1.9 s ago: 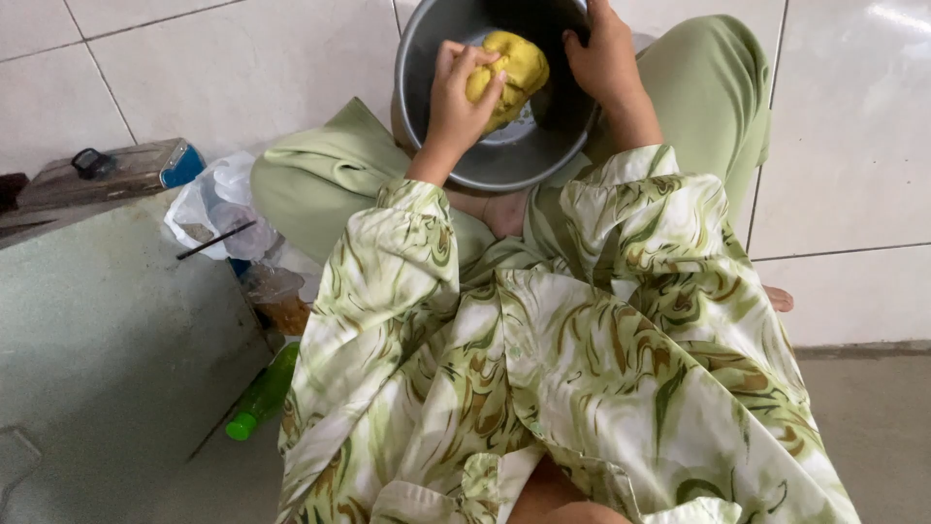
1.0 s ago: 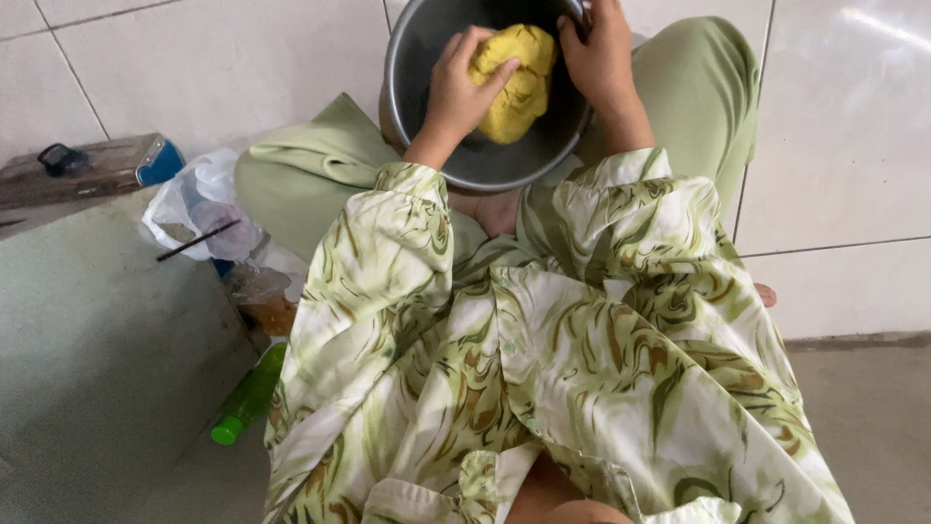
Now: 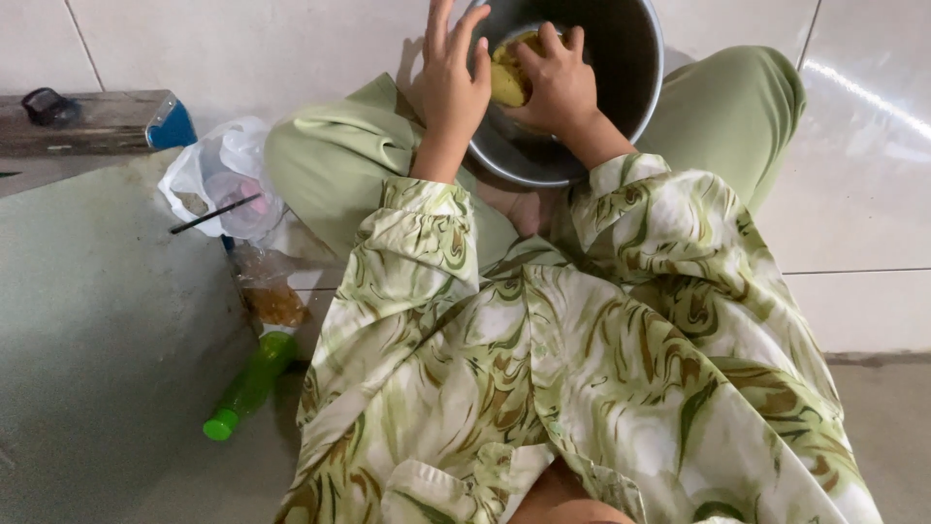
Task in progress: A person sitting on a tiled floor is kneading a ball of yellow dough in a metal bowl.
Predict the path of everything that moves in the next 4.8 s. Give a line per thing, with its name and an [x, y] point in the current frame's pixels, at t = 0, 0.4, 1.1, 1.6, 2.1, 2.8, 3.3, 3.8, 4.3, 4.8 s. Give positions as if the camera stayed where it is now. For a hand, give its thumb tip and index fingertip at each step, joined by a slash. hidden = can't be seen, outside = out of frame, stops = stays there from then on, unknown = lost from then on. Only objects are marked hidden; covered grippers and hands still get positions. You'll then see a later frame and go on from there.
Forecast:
yellow dough ball: [521, 70] [537, 88] [546, 74] [541, 86] [525, 93] [549, 71] [549, 76] [554, 93] [562, 60] [531, 107]
round metal bowl: [556, 79] [561, 84] [557, 81] [568, 85] [574, 88] [572, 92] [569, 82] [569, 89] [566, 83] [572, 90]
right hand: [517, 98]/[513, 44] [532, 140]/[540, 51] [574, 112]/[562, 50] [555, 115]/[510, 87] [543, 117]/[506, 73] [511, 99]/[516, 40] [536, 85]/[540, 45] [515, 110]/[513, 70] [560, 71]/outside [525, 136]/[538, 80]

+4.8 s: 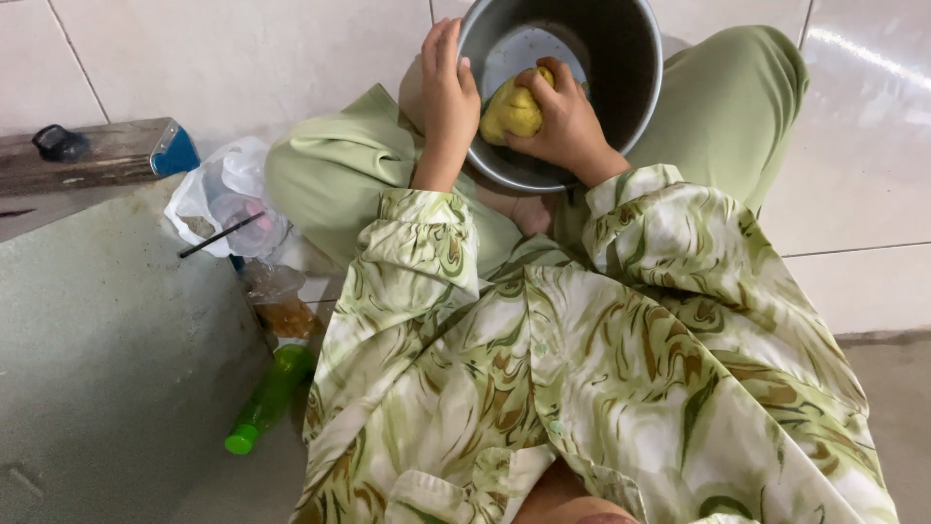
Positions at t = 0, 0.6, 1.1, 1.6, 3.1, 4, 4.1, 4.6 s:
yellow dough ball: [516, 108] [528, 104] [519, 110] [531, 78] [514, 90] [531, 63] [534, 73] [538, 99]
right hand: [513, 137]/[521, 80] [518, 146]/[527, 65] [503, 78]/[514, 58] [535, 105]/[541, 79] [509, 129]/[514, 63] [506, 71]/[524, 23] [512, 58]/[533, 17] [538, 138]/[535, 80]

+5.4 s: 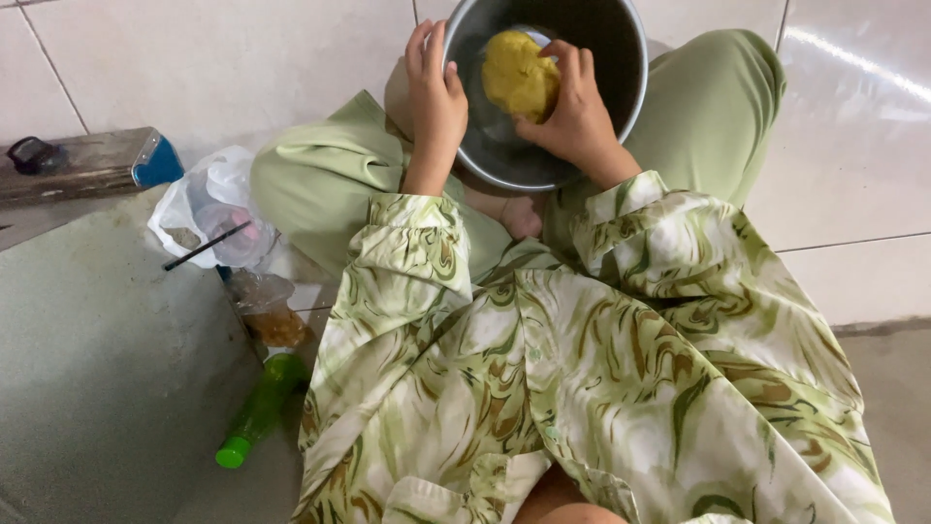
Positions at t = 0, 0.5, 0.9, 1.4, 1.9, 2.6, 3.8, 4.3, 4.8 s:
yellow dough ball: [521, 76] [511, 58] [518, 101] [516, 101] [517, 108] [536, 72] [509, 113] [543, 75] [511, 100]
left hand: [453, 69]/[445, 22] [454, 69]/[445, 21] [453, 72]/[443, 25] [453, 72]/[443, 26] [453, 77]/[445, 33] [451, 81]/[441, 39] [445, 91]/[436, 44] [447, 87]/[439, 38] [451, 86]/[445, 40]
right hand: [524, 118]/[546, 53] [501, 75]/[520, 17] [508, 141]/[501, 91] [495, 110]/[511, 54] [511, 154]/[521, 116] [535, 114]/[542, 65] [499, 137]/[499, 75] [529, 102]/[515, 76] [489, 118]/[499, 78]

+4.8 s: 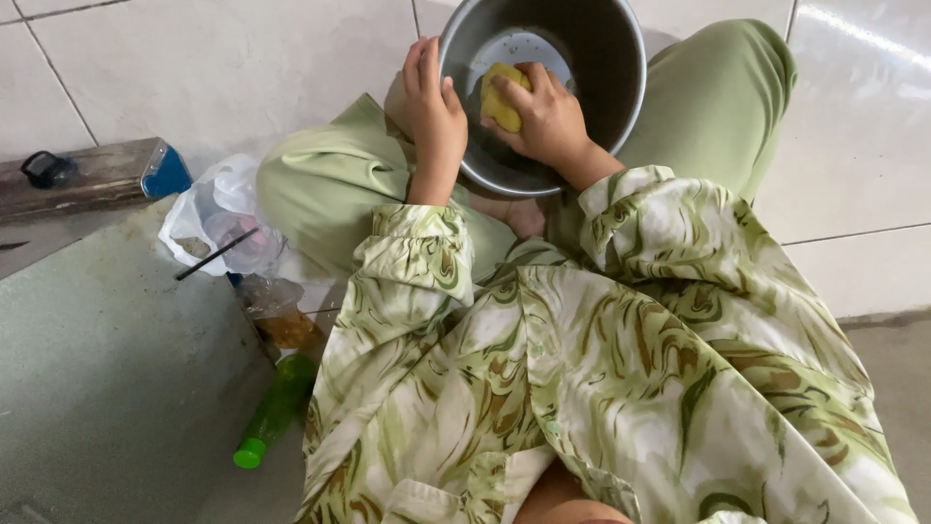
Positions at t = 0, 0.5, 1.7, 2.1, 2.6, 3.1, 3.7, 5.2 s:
yellow dough ball: [508, 98] [533, 58] [510, 96] [499, 63] [516, 83] [515, 73] [510, 92] [516, 72]
right hand: [486, 116]/[494, 76] [532, 59]/[560, 22] [507, 146]/[516, 72] [498, 104]/[505, 35] [499, 131]/[495, 69] [489, 91]/[488, 53] [481, 125]/[495, 54] [507, 53]/[523, 14]

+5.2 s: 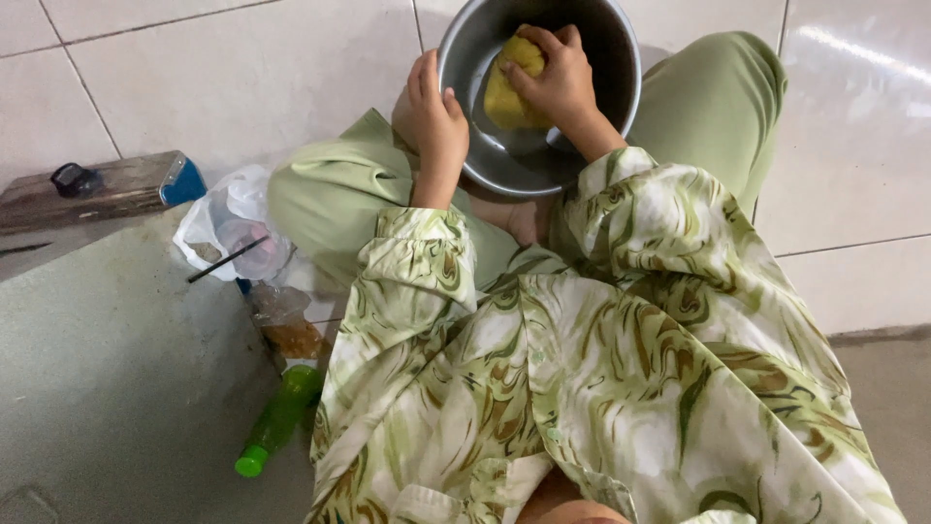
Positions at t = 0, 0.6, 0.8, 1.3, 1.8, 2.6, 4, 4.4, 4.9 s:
yellow dough ball: [518, 84] [525, 107] [528, 102] [538, 89] [520, 115] [487, 89] [537, 86] [528, 123] [546, 109]
round metal bowl: [538, 90] [543, 96] [542, 97] [542, 99] [541, 99] [543, 119] stops
left hand: [449, 96]/[435, 50] [454, 98]/[441, 52] [454, 100]/[441, 53] [454, 100]/[440, 54] [454, 101]/[441, 55] [501, 116]/[487, 67] [536, 61]/[532, 66] [531, 81]/[511, 77] [537, 108]/[534, 101]
right hand: [509, 67]/[525, 30] [506, 124]/[516, 67] [503, 81]/[518, 76] [554, 55]/[555, 49] [497, 146]/[490, 92] [550, 99]/[541, 80] [550, 66]/[549, 64] [547, 77]/[547, 67] [561, 99]/[562, 104]

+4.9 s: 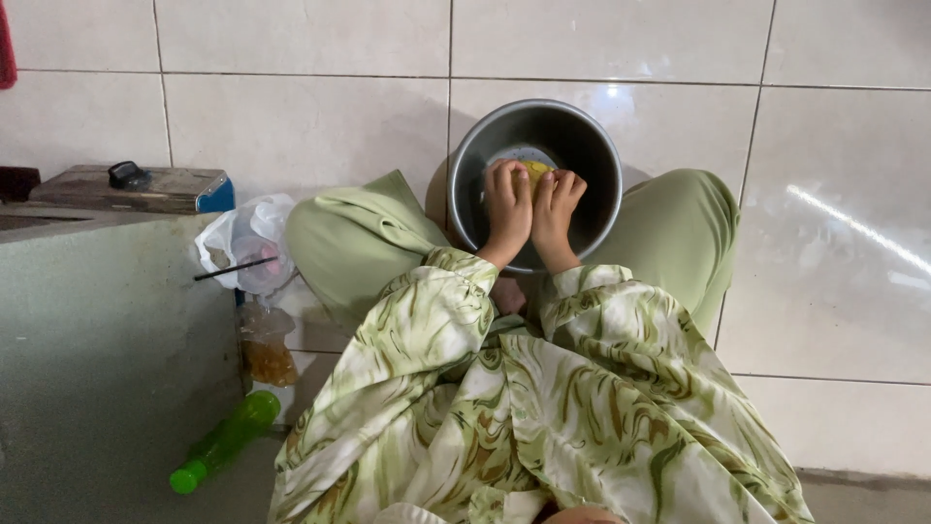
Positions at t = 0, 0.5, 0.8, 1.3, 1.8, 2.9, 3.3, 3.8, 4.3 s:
yellow dough ball: [534, 178] [533, 159] [524, 192] [530, 199] [524, 192] [530, 194] [511, 194] [518, 186] [521, 168]
left hand: [526, 174]/[525, 169] [526, 152]/[529, 137] [522, 170]/[510, 157] [524, 178]/[519, 179] [518, 161]/[521, 158] [488, 158]/[500, 144] [463, 162]/[447, 118] [461, 164]/[455, 130] [460, 167]/[459, 128]
right hand: [548, 173]/[549, 179] [542, 149]/[544, 147] [550, 163]/[548, 158] [547, 183]/[541, 187] [539, 157]/[533, 159] [489, 220]/[502, 178] [492, 217]/[520, 168] [505, 203]/[530, 153] [500, 184]/[520, 144]

